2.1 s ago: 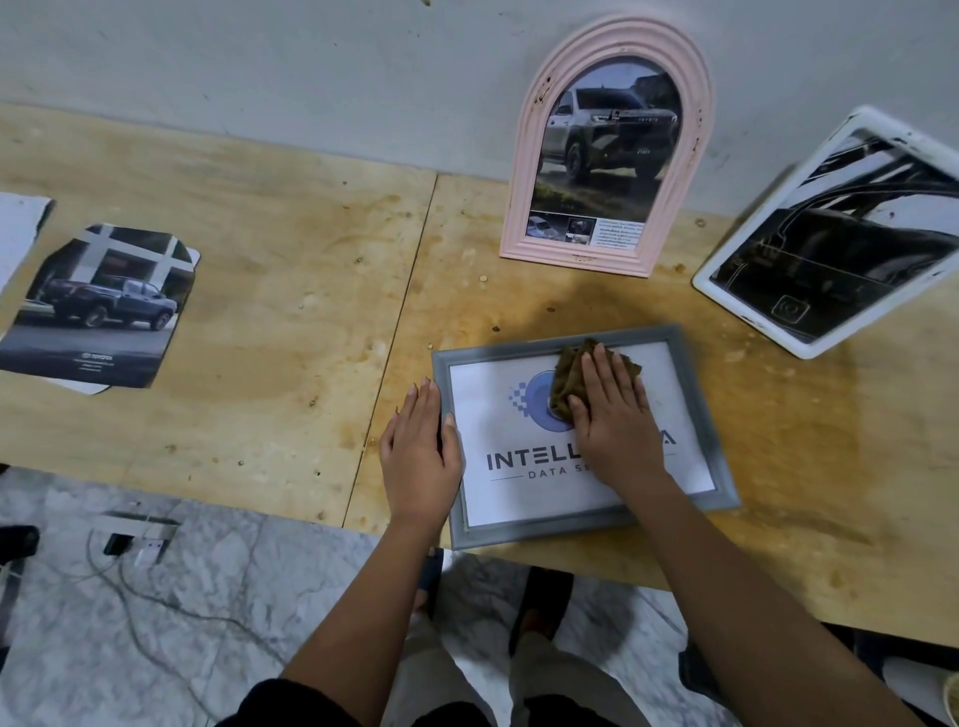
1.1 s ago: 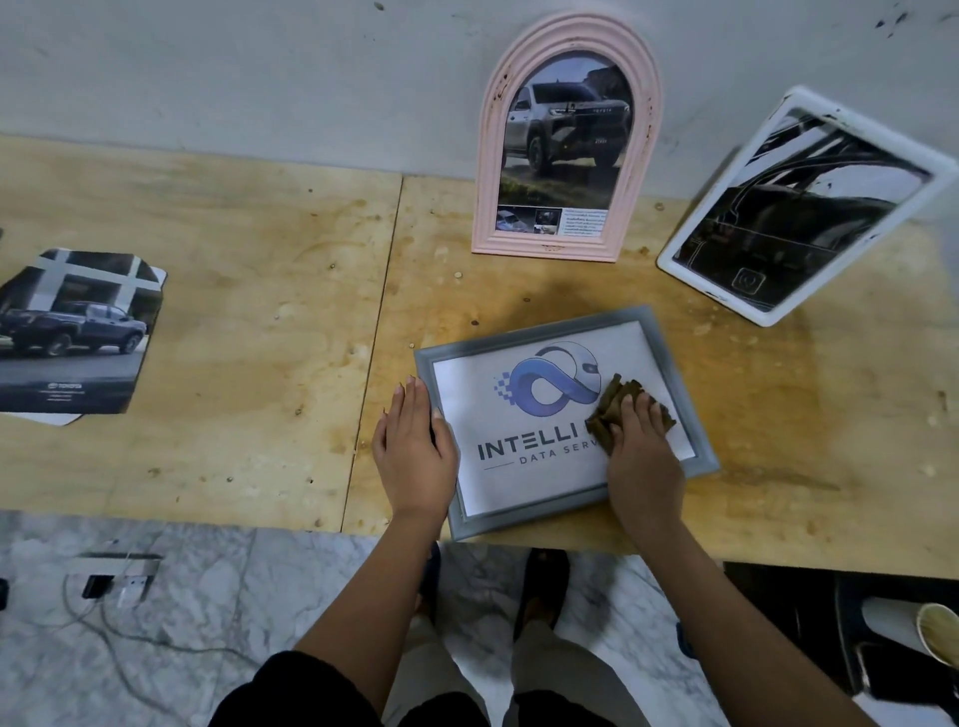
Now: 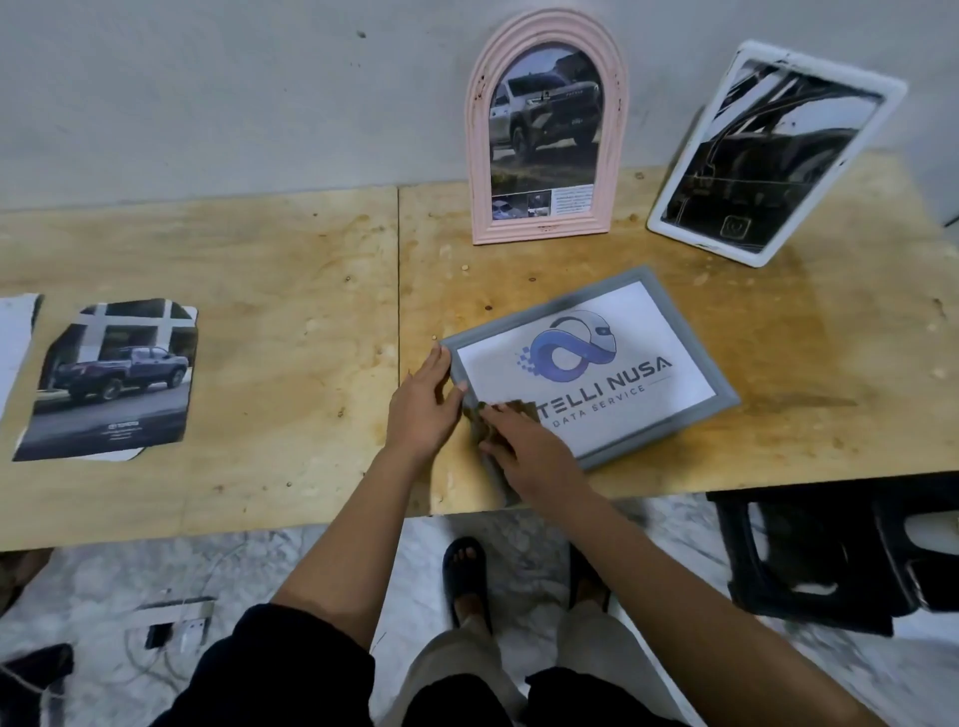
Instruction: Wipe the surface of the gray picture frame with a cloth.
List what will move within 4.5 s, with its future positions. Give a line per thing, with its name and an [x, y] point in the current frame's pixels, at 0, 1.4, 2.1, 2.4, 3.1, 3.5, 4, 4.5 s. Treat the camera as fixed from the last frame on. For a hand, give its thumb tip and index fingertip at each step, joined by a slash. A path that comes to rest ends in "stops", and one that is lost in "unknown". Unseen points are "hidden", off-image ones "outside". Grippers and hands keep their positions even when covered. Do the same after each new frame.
brown cleaning cloth: [502, 427] [570, 442] [575, 408] [587, 385] [633, 343] [583, 401] [505, 421] [510, 434]
left hand: [463, 380]/[444, 341] [466, 383]/[439, 362] [477, 383]/[452, 360] [478, 391]/[451, 364] [479, 391]/[452, 365] [482, 389]/[456, 365] [481, 392]/[463, 369] [480, 382]/[473, 385]
right hand: [484, 438]/[482, 406] [568, 409]/[557, 414] [577, 404]/[558, 388] [590, 362]/[576, 363] [654, 299]/[639, 315] [561, 384]/[560, 376] [514, 420]/[488, 397] [549, 468]/[516, 443]

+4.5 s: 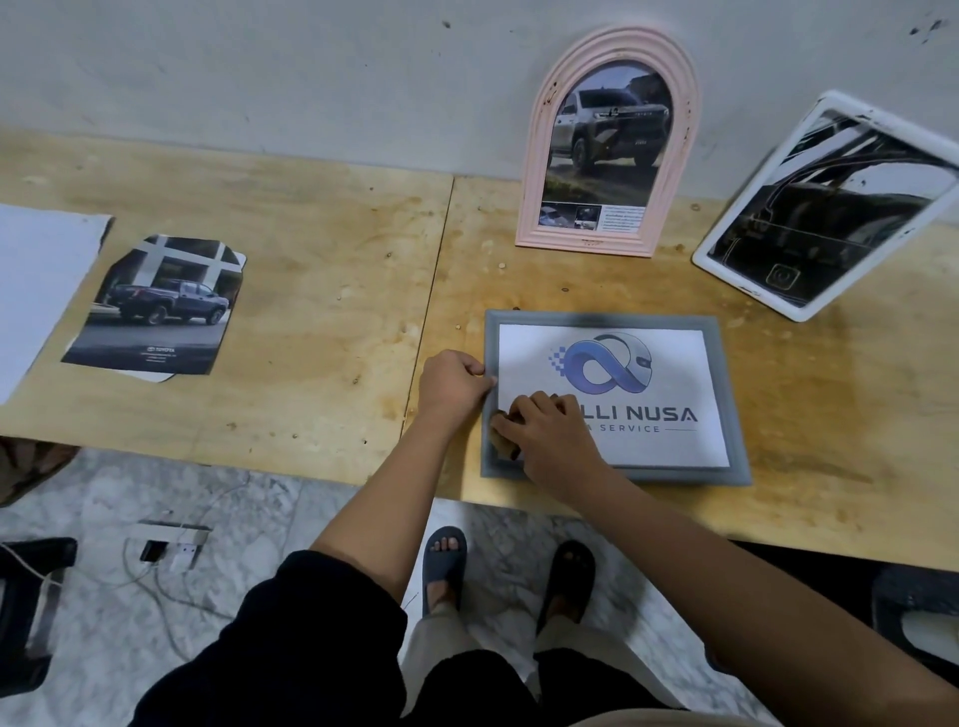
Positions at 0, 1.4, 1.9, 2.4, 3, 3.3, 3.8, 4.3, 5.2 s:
brown cleaning cloth: [511, 433] [518, 457] [545, 416] [516, 449] [727, 422] [784, 387] [786, 407] stops
gray picture frame: [611, 394] [611, 394] [611, 394] [611, 394] [593, 384] [601, 382] [596, 380] [567, 378] [368, 154]
left hand: [493, 377]/[486, 379] [493, 380]/[484, 378] [495, 378]/[488, 380] [491, 382]/[482, 395] [485, 378]/[481, 373] [494, 376]/[479, 364] [503, 396]/[479, 356] [460, 379]/[431, 351] [232, 104]/[226, 84]
right hand: [542, 475]/[515, 444] [533, 479]/[495, 460] [557, 405]/[539, 379] [507, 496]/[477, 484] [743, 437]/[730, 398] [786, 409]/[816, 373] [708, 388]/[724, 347] [673, 371]/[690, 354] [455, 164]/[463, 146]

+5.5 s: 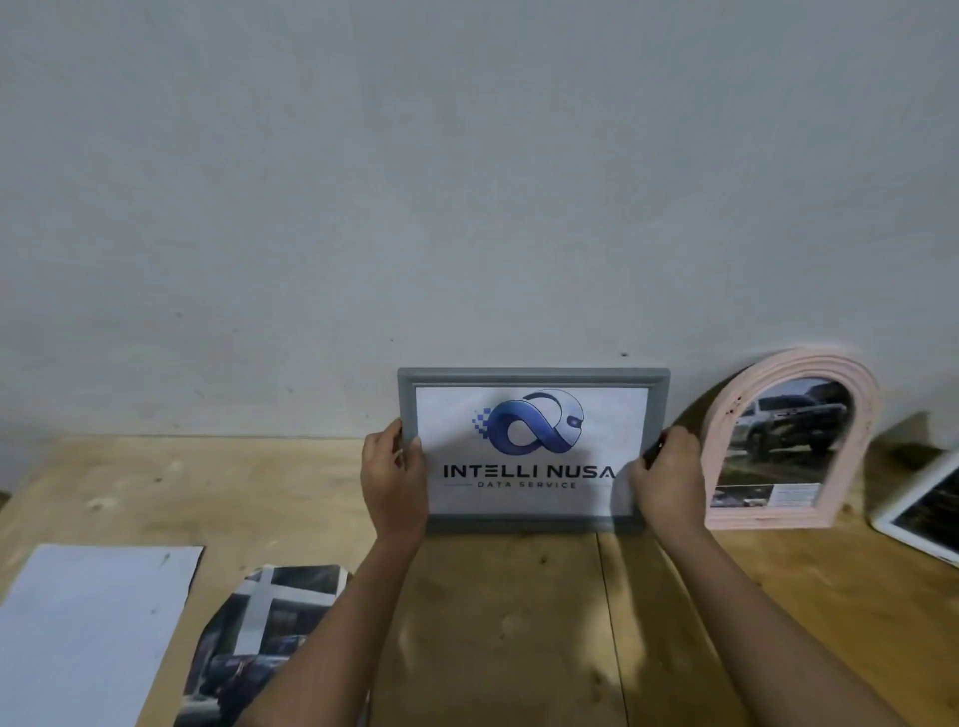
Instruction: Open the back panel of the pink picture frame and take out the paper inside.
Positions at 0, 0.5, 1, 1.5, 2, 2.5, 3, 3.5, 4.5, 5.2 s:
pink arched picture frame: [785, 441] [785, 441] [787, 446] [801, 470] [795, 592] [732, 690] outside stops
brown arched back panel: hidden hidden hidden hidden [837, 601] [767, 708] outside outside outside [774, 523]
arched paper with silver truck and dashboard pictures: [785, 444] [785, 444] [788, 446] [800, 474] hidden hidden hidden hidden hidden outside
left hand: [413, 442]/[407, 423] [426, 431]/[413, 408] [749, 384]/[730, 369] [780, 394]/[773, 406] [746, 537]/[737, 520] [661, 605]/[663, 585] [651, 720]/[644, 701] outside outside outside
right hand: [642, 459]/[656, 442] [680, 447]/[695, 419] [890, 468]/[893, 439] [916, 523]/[912, 505] [938, 696]/[926, 676] outside outside/[658, 665] [670, 700]/[623, 677] [659, 696]/[632, 694] [904, 523]/[880, 527]

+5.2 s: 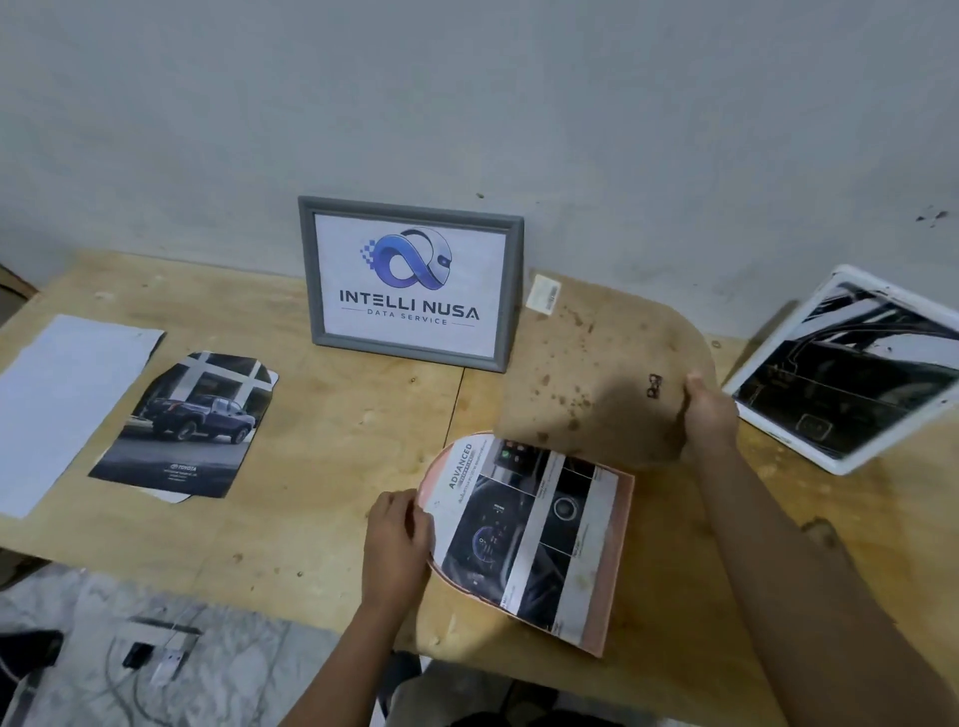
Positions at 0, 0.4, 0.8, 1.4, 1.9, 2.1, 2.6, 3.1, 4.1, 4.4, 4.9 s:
brown arched back panel: [602, 372] [630, 408] [624, 404] stops
arched paper with silver truck and dashboard pictures: [523, 534] [523, 534] [523, 534] [485, 550] [507, 481] [443, 405] [90, 401] [47, 404] [75, 399] stops
arched paper with dark blue truck picture: [190, 424] [190, 424] [190, 424] [190, 424] [190, 424] [190, 424] [190, 424] [190, 424] [196, 428] [188, 430] [166, 406]
left hand: [422, 506]/[423, 492] [394, 548]/[388, 531] [399, 535]/[397, 508] [457, 562]/[426, 484] [442, 513]/[419, 460] [386, 474]/[377, 438] outside outside [139, 418]/[139, 394] [139, 413]/[129, 408] [106, 394]/[100, 399]
right hand: [693, 370]/[691, 384] [702, 457]/[706, 458] [647, 471]/[664, 464] [497, 551]/[555, 497] [534, 482]/[545, 460] [466, 420]/[492, 402] [103, 456]/[102, 444] [44, 460]/[47, 445] [210, 432]/[253, 426] [218, 429]/[220, 429] [225, 408]/[217, 406]

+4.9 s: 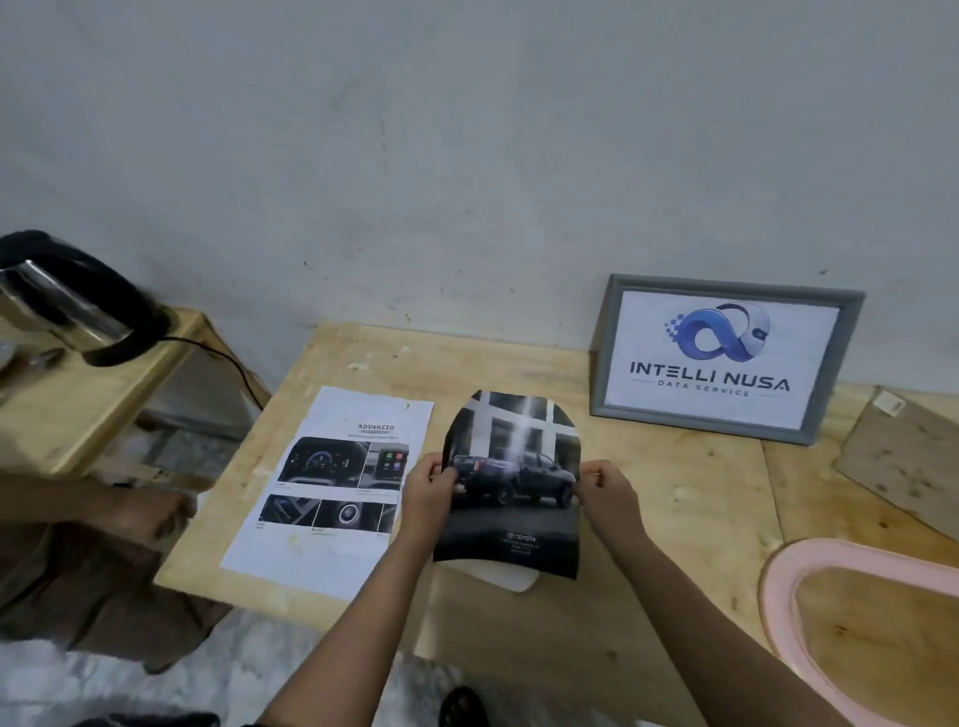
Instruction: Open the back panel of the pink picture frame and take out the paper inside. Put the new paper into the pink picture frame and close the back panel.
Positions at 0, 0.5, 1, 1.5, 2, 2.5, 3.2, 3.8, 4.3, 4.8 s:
arched paper with dark blue truck picture: [511, 483] [943, 569] outside outside [926, 654] [915, 650] [896, 657] stops
left hand: [454, 472]/[458, 478] [758, 545]/[770, 553] [888, 558]/[931, 588] [895, 669]/[845, 592] [877, 674]/[839, 590] outside/[931, 576] outside/[952, 601] outside/[907, 603] outside outside
right hand: [581, 485]/[576, 484] [946, 530]/[958, 534] outside outside/[919, 685] outside/[909, 670] outside outside outside outside outside

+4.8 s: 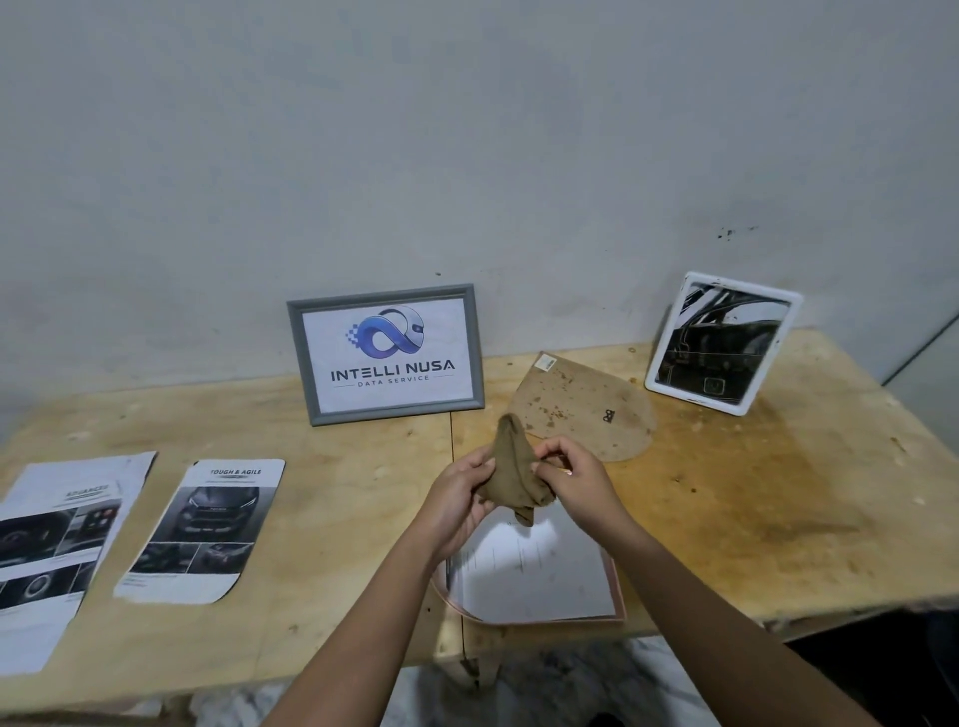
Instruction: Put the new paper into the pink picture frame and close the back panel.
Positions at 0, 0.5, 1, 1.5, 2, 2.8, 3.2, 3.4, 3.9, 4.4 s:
brown cleaning cloth: [514, 469] [512, 463] [521, 487] [531, 492] [539, 472] [573, 484] [657, 472] [711, 481] [733, 465] [733, 465]
brown arched back panel: [583, 408] [583, 408] [583, 408] [583, 408] [583, 408] [583, 408] [583, 408] [583, 408] [583, 408] [602, 414]
left hand: [494, 465]/[515, 446] [465, 438]/[476, 432] [499, 477]/[506, 466] [536, 478]/[539, 455] [533, 447]/[531, 453] [565, 461]/[552, 446] [595, 437]/[596, 436] [555, 410]/[558, 406] [548, 406]/[510, 391] [548, 397]/[520, 411]
right hand: [535, 465]/[534, 461] [559, 439]/[548, 449] [571, 450]/[572, 464] [559, 458]/[561, 456] [571, 445]/[577, 442] [595, 462]/[603, 463] [671, 444]/[676, 449] [718, 450]/[726, 454] [646, 432]/[658, 419] [653, 404]/[654, 405]

